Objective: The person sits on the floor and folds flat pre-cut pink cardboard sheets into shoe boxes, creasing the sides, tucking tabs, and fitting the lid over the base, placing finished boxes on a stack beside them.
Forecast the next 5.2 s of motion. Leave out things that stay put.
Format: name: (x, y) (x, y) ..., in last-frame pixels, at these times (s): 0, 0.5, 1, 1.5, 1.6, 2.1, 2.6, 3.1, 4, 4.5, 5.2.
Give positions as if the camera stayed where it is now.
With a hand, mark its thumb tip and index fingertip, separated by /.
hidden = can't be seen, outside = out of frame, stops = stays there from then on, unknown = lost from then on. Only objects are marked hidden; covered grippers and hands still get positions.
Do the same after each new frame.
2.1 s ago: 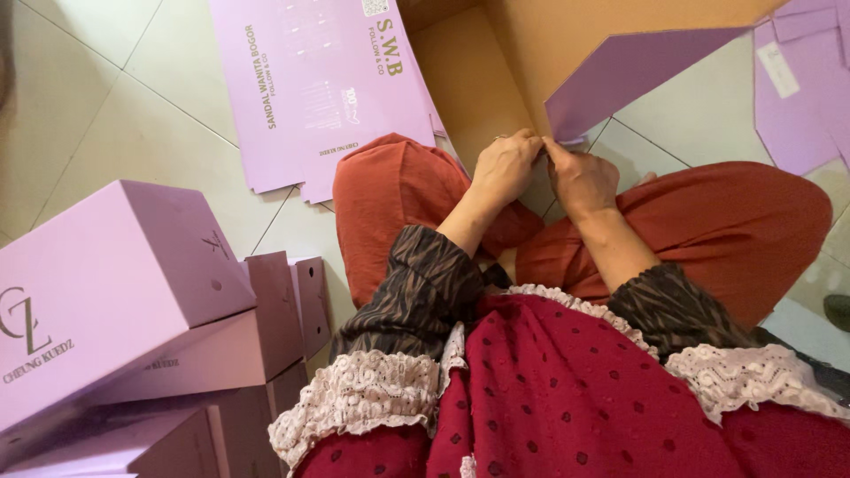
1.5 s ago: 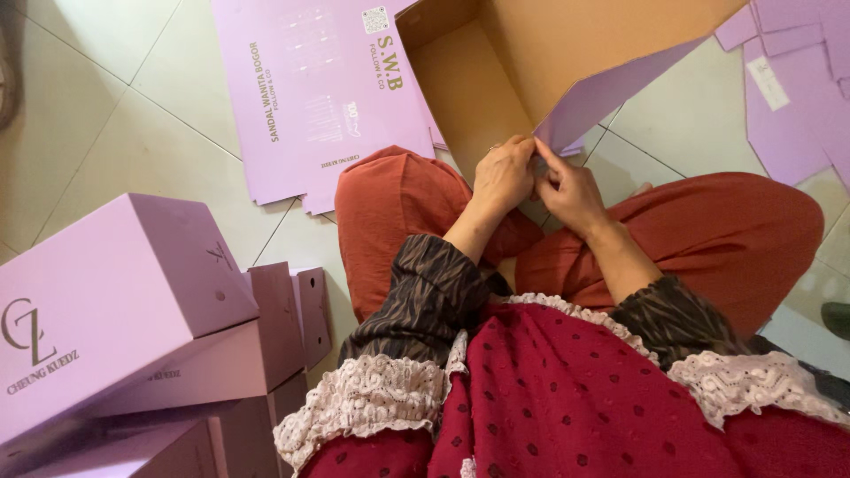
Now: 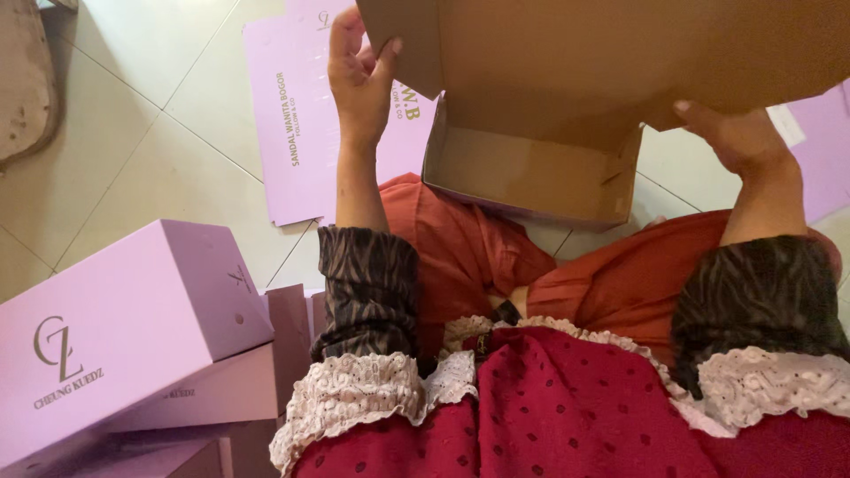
pink cardboard shoe box: (558, 100) (558, 101) (556, 93) (556, 89) (558, 87) (560, 87) (557, 94) (542, 92) (540, 94) stops
left hand: (397, 42)/(372, 7) (407, 75)/(399, 17) (422, 91)/(457, 59) (406, 76)/(430, 35) (409, 88)/(438, 43) (426, 102)/(426, 32) (407, 63)/(408, 34) (396, 80)/(431, 25) (457, 47)/(462, 18) (459, 40)/outside (462, 43)/(449, 1)
right hand: (679, 107)/(700, 73) (747, 85)/(774, 38) (767, 71)/(784, 39) (769, 64)/(774, 56) (776, 66)/(778, 60) (803, 69)/(823, 28) (784, 82)/(828, 31) (663, 90)/(655, 83) (655, 57)/(652, 27) (663, 38)/outside (691, 26)/(692, 10)

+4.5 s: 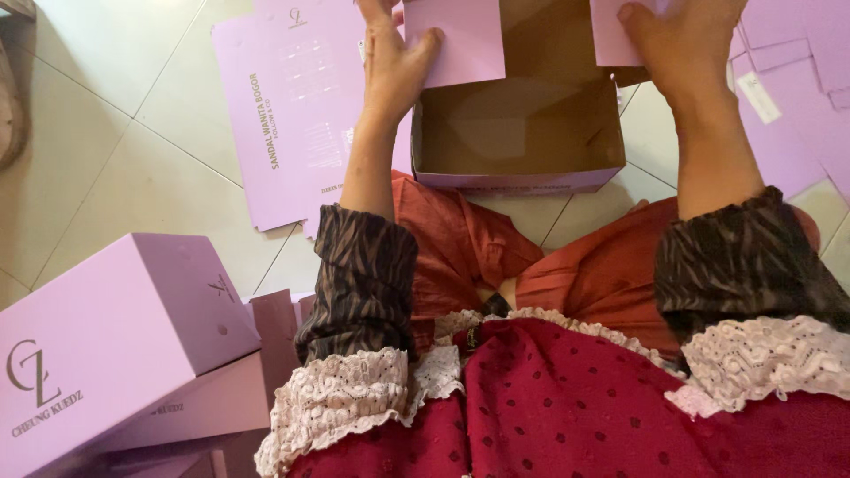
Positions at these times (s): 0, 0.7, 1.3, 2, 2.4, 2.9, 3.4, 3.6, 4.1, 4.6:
pink cardboard shoe box: (518, 86) (522, 88) (542, 83) (523, 87) (522, 83) (522, 83) (522, 84) (522, 85) (540, 86) (536, 89)
left hand: (434, 31)/outside (438, 35)/outside (404, 31)/(405, 19) (423, 78)/(393, 1) (427, 103)/outside (409, 114)/(383, 2) (410, 110)/(376, 3) (410, 108)/(373, 3) (414, 97)/(409, 18) (394, 50)/(392, 17)
right hand: (638, 21)/outside (665, 7)/outside (720, 37)/(731, 6) (659, 47)/outside (657, 42)/outside (648, 87)/(657, 36) (655, 92)/(651, 40) (654, 91)/(651, 40) (664, 89)/(693, 64) (687, 46)/(671, 7)

